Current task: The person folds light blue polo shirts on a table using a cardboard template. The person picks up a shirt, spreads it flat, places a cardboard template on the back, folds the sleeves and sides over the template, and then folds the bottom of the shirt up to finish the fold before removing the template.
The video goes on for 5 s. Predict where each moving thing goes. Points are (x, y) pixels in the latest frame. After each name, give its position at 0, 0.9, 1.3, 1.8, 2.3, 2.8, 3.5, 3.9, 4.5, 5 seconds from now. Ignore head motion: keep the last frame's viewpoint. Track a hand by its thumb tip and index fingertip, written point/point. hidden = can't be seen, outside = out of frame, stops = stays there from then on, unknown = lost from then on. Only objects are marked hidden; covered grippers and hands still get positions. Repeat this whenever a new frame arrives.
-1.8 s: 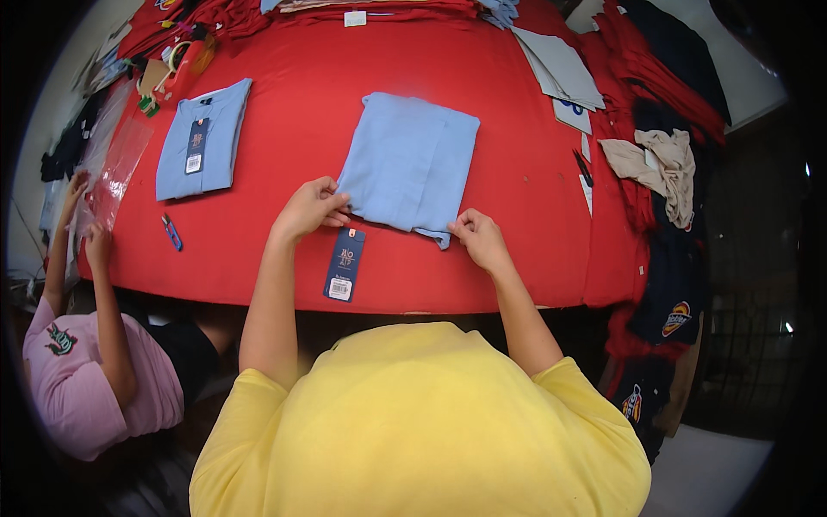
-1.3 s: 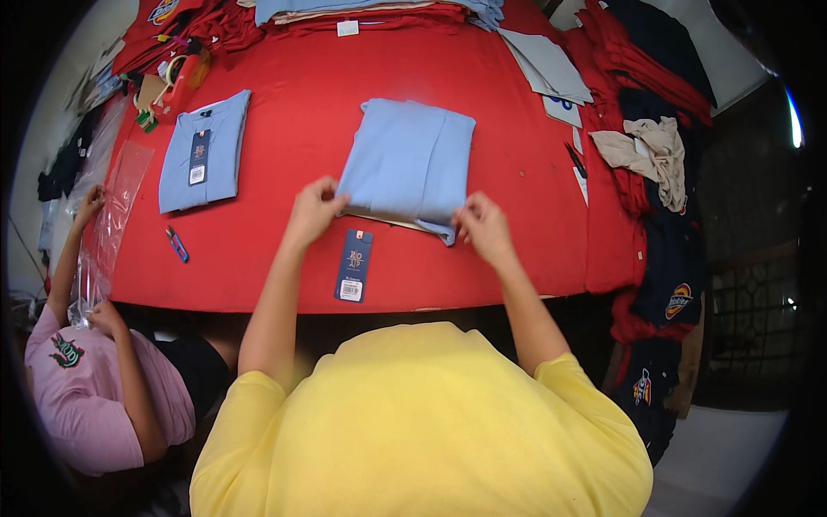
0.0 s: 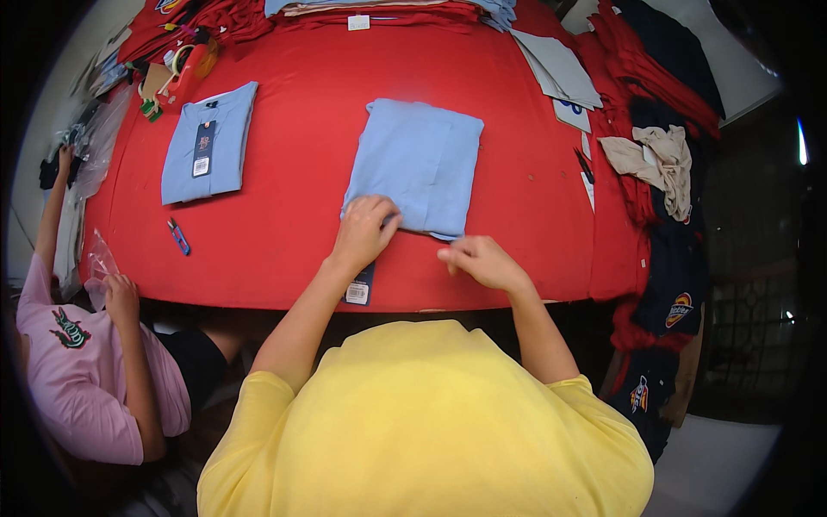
folded light blue shirt with hang tag: (415, 165) (418, 167) (417, 168) (419, 173) (425, 166) (394, 208) (392, 216) (393, 218) (391, 213) (389, 212)
left hand: (397, 223)/(397, 206) (412, 231)/(404, 180) (354, 202)/(336, 197) (361, 217)/(343, 212) (317, 158)/(336, 155) (334, 140)/(336, 141) (336, 146)/(339, 144) (339, 145)/(344, 146) (329, 145)/(329, 138) (337, 146)/(334, 144)
right hand: (445, 258)/(450, 265) (459, 265)/(470, 271) (464, 228)/(476, 237) (456, 231)/(475, 215) (523, 171)/(507, 149) (443, 140)/(439, 141) (435, 142)/(431, 142) (440, 146)/(433, 148) (445, 142)/(443, 134) (445, 153)/(441, 141)

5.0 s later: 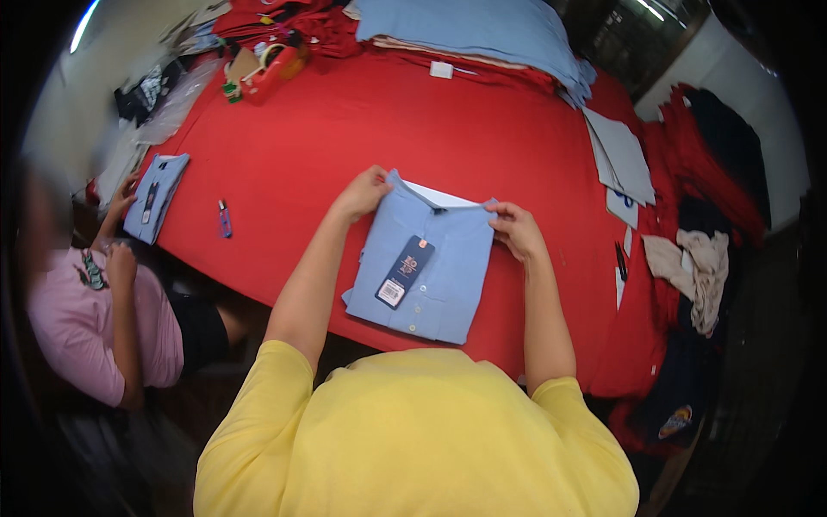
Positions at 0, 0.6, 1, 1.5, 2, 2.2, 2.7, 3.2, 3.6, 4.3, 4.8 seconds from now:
folded light blue shirt with hang tag: (424, 262) (349, 170) (296, 155) (291, 163) (272, 147) stops
light blue polo shirt: (472, 32) (472, 32) (472, 32) (472, 32) (472, 32) (472, 32) (472, 32) (472, 32) (472, 32) (468, 17) (439, 203)
left hand: (394, 186)/(392, 183) (310, 102)/(305, 95) (260, 107)/(258, 102) (260, 114)/(256, 111) (301, 148)/(291, 133) (321, 181)/(317, 166) (342, 201)/(340, 186) (340, 200)/(338, 186) (334, 202)/(333, 189) (337, 204)/(337, 191) (325, 194)/(327, 187)
right hand: (492, 221)/(491, 208) (401, 133)/(400, 120) (323, 119)/(324, 110) (323, 126)/(327, 116) (349, 140)/(345, 133) (305, 180)/(270, 169) (254, 421)/(219, 399) (383, 438)/(371, 413) (518, 92)/(507, 85) (515, 49)/(517, 48) (460, 226)/(452, 213)

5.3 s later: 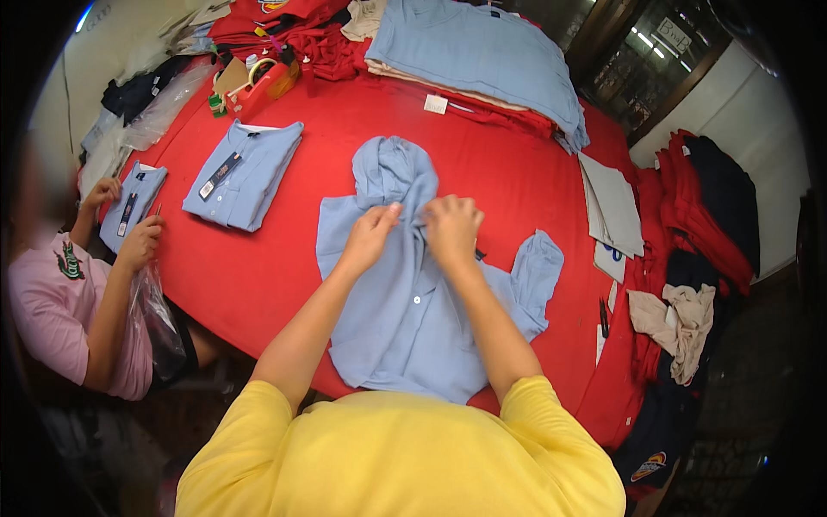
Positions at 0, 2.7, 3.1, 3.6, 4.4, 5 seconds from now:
light blue polo shirt: (416, 295) (447, 286) (430, 273) (413, 273) (410, 285) (418, 287)
left hand: (395, 209)/(397, 209) (383, 130)/(390, 107) (345, 146)/(331, 136) (303, 156)/(296, 148) (238, 309)/(226, 284) (341, 258)/(324, 223)
right hand: (426, 221)/(425, 215) (575, 223)/(583, 213) (511, 226)/(525, 205) (512, 245)/(530, 227) (539, 389)/(562, 381) (544, 351)/(569, 340)

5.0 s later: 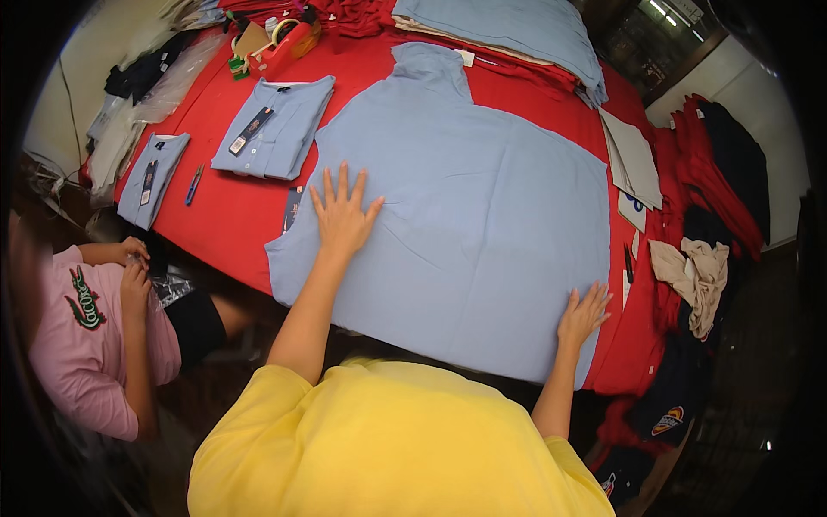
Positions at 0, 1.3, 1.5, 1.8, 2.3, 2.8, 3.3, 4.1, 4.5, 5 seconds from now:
light blue polo shirt: (452, 230) (450, 212) (452, 216) (451, 215) (440, 224) (434, 220) (433, 207) (430, 187) (430, 187) (427, 196)
left hand: (379, 202)/(361, 170) (367, 132)/(344, 114) (365, 141)/(348, 122) (291, 226)/(281, 228) (273, 266)/(264, 265) (338, 209)/(337, 194) (358, 178)/(350, 154) (300, 212)/(294, 201) (338, 177)/(312, 140) (330, 175)/(319, 140)
right hand: (574, 291)/(596, 280) (588, 209)/(595, 201) (583, 264)/(592, 256) (573, 301)/(592, 289) (572, 333)/(593, 325) (563, 304)/(584, 295) (503, 196)/(523, 170) (364, 143)/(351, 132) (351, 126)/(342, 125) (357, 137)/(354, 121)

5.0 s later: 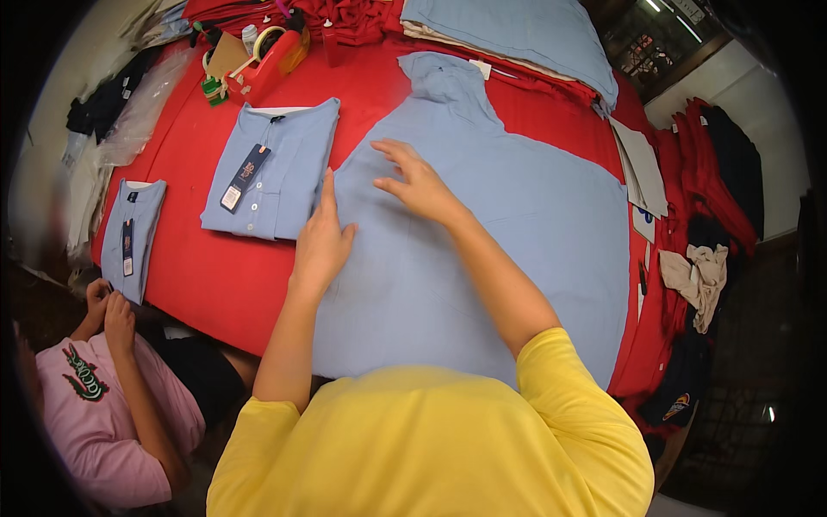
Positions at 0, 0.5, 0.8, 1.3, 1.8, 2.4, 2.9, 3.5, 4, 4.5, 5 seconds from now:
light blue polo shirt: (468, 246) (463, 256) (475, 266) (470, 264) (472, 267) (497, 267) (491, 247) (491, 247) (498, 295) (482, 262) (473, 272)
cardboard folding template: (642, 167) (642, 167) (642, 167) (642, 167) (642, 167) (642, 167) (642, 167) (640, 159) (479, 221) (387, 257) (383, 261)
left hand: (353, 226)/(335, 184) (320, 319)/(299, 323) (323, 306)/(328, 278) (333, 290)/(320, 240) (360, 292)/(347, 258) (375, 272)/(362, 237) (385, 201)/(361, 172) (385, 205)/(357, 177) (306, 310)/(288, 302) (299, 311)/(290, 305) (283, 311)/(279, 301)
right hand: (383, 180)/(376, 158) (533, 293)/(530, 282) (422, 297)/(414, 282) (375, 313)/(371, 284) (428, 301)/(432, 267) (591, 339)/(609, 336) (630, 199)/(641, 188) (642, 175)/(641, 173) (565, 196)/(548, 173) (427, 207)/(419, 192) (427, 207)/(418, 191)

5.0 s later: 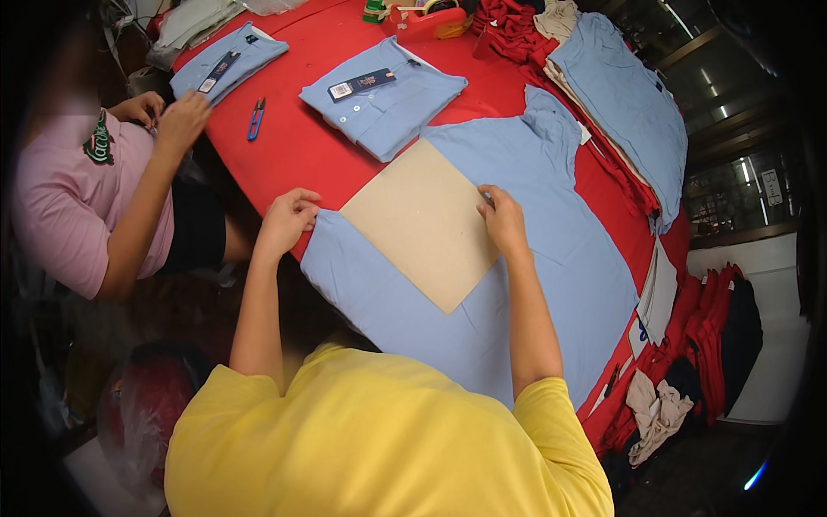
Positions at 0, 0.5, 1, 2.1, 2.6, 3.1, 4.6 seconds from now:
left hand: (314, 206)/(316, 198) (433, 241)/(430, 209) (433, 242)/(426, 207) (420, 248)/(417, 212) (435, 243)/(427, 202) stops
right hand: (482, 204)/(482, 188) (481, 204)/(480, 190) (484, 206)/(481, 190) (481, 207)/(482, 194) (495, 218)/(494, 203) (507, 310)/(517, 290) (549, 155)/(559, 146)

